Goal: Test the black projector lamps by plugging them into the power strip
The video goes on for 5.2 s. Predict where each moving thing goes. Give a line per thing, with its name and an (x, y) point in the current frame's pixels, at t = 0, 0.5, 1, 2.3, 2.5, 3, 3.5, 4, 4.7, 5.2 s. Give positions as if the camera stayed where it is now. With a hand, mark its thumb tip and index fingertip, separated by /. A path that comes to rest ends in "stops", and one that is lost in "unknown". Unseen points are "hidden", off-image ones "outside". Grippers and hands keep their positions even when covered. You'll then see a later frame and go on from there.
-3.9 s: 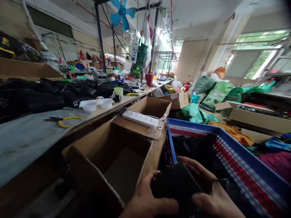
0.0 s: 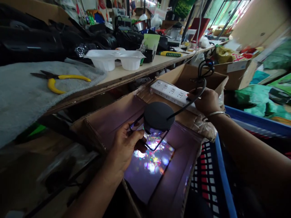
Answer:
black projector lamp: (158, 120) (161, 121) (162, 123) (165, 123) (166, 123) (167, 123) (167, 123) (168, 124) (168, 126) (164, 128)
left hand: (145, 131)/(140, 126) (146, 132)/(141, 127) (147, 132)/(143, 128) (147, 133)/(143, 128) (147, 133)/(143, 128) (147, 133)/(145, 129) (147, 133)/(144, 129) (148, 133)/(145, 130) (148, 133)/(145, 129) (152, 130)/(146, 128)

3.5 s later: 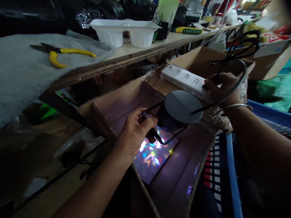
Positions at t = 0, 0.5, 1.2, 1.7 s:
left hand: (159, 119)/(155, 115) (160, 119)/(156, 116) (160, 119)/(156, 116) (165, 117)/(157, 115)

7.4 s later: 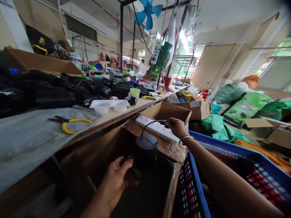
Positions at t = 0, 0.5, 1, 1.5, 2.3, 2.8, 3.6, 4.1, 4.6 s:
black projector lamp: (146, 151) (146, 155) (147, 148) (149, 149) (147, 148) (148, 147) (150, 150) (157, 173) outside
left hand: (136, 159)/(132, 161) (134, 160)/(131, 159) (136, 157)/(133, 155) (136, 158)/(134, 159) (133, 157)/(131, 158) (134, 157)/(131, 157) (134, 158)/(132, 158) (152, 193)/(147, 179) unknown
right hand: (170, 125)/(165, 122) (167, 127)/(162, 124) (163, 129)/(163, 126) (163, 129)/(163, 126) (163, 128)/(163, 125) (163, 129)/(163, 126) (164, 123)/(164, 121) (180, 198)/(179, 160) outside

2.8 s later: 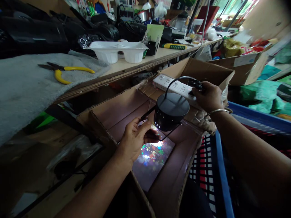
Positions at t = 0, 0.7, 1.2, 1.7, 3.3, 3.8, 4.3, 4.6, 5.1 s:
black projector lamp: (171, 112) (173, 116) (190, 143) outside hidden hidden hidden hidden hidden
left hand: (155, 121)/(150, 121) (155, 122)/(151, 122) (184, 167)/(176, 149) unknown
right hand: (193, 90)/(194, 86) (196, 82)/(197, 79) (226, 178)/(221, 131) unknown

